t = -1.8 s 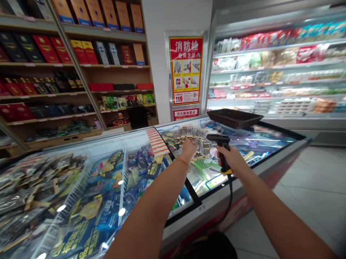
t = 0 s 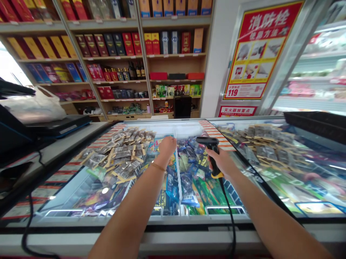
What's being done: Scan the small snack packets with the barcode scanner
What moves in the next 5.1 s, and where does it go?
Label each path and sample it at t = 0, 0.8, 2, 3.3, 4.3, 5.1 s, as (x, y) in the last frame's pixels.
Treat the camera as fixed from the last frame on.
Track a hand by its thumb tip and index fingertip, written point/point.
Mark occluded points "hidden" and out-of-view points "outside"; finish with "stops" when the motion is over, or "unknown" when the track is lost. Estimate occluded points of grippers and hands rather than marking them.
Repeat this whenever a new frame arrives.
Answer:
black and yellow barcode scanner: (212, 151) (204, 156) (205, 155) (267, 151) (212, 152) (217, 152)
left hand: (175, 140)/(173, 143) (171, 137)/(169, 134) (172, 138)/(170, 135) unknown
right hand: (205, 150)/(209, 152) (197, 157)/(201, 159) (198, 156)/(200, 156) (257, 148)/(263, 153) (204, 151)/(208, 154) (210, 152)/(213, 154)

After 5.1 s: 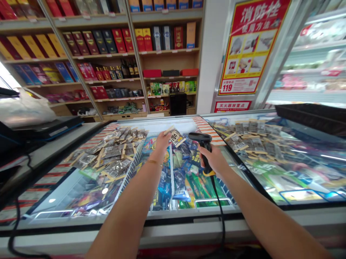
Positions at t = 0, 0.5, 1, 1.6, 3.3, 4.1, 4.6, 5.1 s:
black and yellow barcode scanner: (204, 147) (206, 147) (202, 150) (197, 152) (261, 141) (196, 147) (198, 147) (194, 150)
small tan-edged snack packet: (176, 137) (176, 144) (177, 139) (167, 133) (218, 130) hidden hidden hidden
small tan-edged snack packet: hidden hidden hidden hidden hidden (123, 134) (127, 121) (170, 132)
left hand: (172, 134)/(171, 133) (170, 139)/(175, 141) (176, 143)/(173, 140) (170, 138)/(165, 135) (219, 130)/(217, 127) (125, 133)/(115, 131) (130, 125)/(127, 124) (168, 134)/(166, 134)
right hand: (197, 147)/(201, 149) (198, 147)/(201, 148) (195, 150)/(198, 151) (191, 155)/(194, 155) (250, 139)/(255, 143) (189, 146)/(194, 148) (191, 146)/(195, 149) (188, 151)/(192, 152)

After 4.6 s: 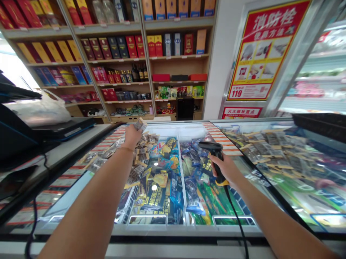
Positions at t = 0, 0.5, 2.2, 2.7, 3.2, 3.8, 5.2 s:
black and yellow barcode scanner: (216, 157) (213, 160) (256, 151) (339, 154) (258, 146) (210, 159) (209, 163)
small tan-edged snack packet: (140, 125) (183, 138) (206, 136) hidden hidden hidden hidden
left hand: (143, 129)/(140, 128) (182, 140)/(180, 140) (206, 140)/(204, 139) unknown
right hand: (208, 156)/(212, 158) (207, 161)/(210, 161) (248, 150)/(251, 153) (320, 148)/(329, 153) (249, 144)/(254, 147) (203, 159)/(208, 160) (203, 163)/(207, 165)

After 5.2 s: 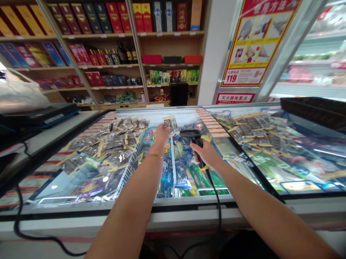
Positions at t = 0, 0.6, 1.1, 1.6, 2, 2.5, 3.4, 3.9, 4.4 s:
black and yellow barcode scanner: (196, 143) (195, 140) (272, 130) (330, 131) (293, 128) (219, 129) (202, 141) stops
small tan-edged snack packet: (171, 124) (166, 125) (205, 122) (265, 116) hidden hidden hidden hidden hidden
small tan-edged snack packet: hidden hidden hidden hidden hidden hidden (145, 130) (179, 129) (177, 135)
left hand: (169, 128)/(169, 125) (167, 128)/(167, 126) (203, 122)/(200, 119) (268, 113)/(265, 107) (240, 112)/(239, 106) (164, 123)/(164, 120) (138, 140)/(142, 130) (177, 129)/(174, 123) (176, 136)/(172, 125)
right hand: (190, 144)/(193, 146) (191, 142)/(195, 143) (260, 127)/(265, 132) (315, 127)/(322, 130) (280, 125)/(286, 129) (210, 128)/(216, 131) (195, 141)/(199, 143) (199, 138)/(202, 140) (196, 140)/(200, 142)

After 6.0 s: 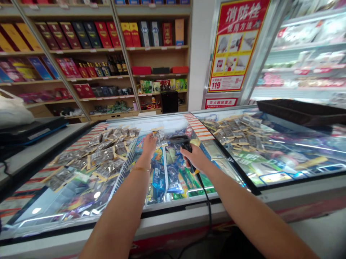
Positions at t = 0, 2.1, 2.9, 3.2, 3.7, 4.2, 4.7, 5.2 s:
black and yellow barcode scanner: (185, 149) (190, 143) (192, 143) (192, 143) (187, 145) (184, 150) stops
small tan-edged snack packet: hidden hidden (148, 137) (165, 142) (163, 139) (158, 136) stops
left hand: (158, 137)/(156, 135) (107, 158)/(107, 151) (146, 143)/(145, 139) (163, 138)/(161, 137) (163, 140)/(153, 132) (157, 138)/(149, 132) stops
right hand: (180, 150)/(183, 151) (183, 142)/(187, 144) (184, 144)/(188, 145) (185, 142)/(189, 143) (181, 147)/(185, 147) (179, 153)/(182, 153) stops

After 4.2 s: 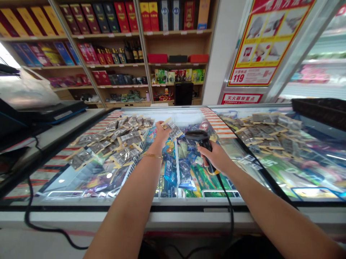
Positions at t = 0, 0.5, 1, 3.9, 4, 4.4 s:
black and yellow barcode scanner: (203, 145) (202, 146) (202, 146) (211, 140) (210, 141) (204, 143)
small tan-edged snack packet: hidden hidden hidden (163, 124) (166, 124) (178, 125)
left hand: (172, 130)/(164, 123) (172, 127)/(166, 123) (172, 128)/(167, 123) (162, 130)/(153, 130) (167, 128)/(159, 130) (179, 130)/(177, 128)
right hand: (197, 148)/(201, 148) (196, 150)/(199, 150) (196, 150)/(200, 151) (202, 140)/(208, 142) (202, 140)/(207, 143) (198, 144)/(201, 146)

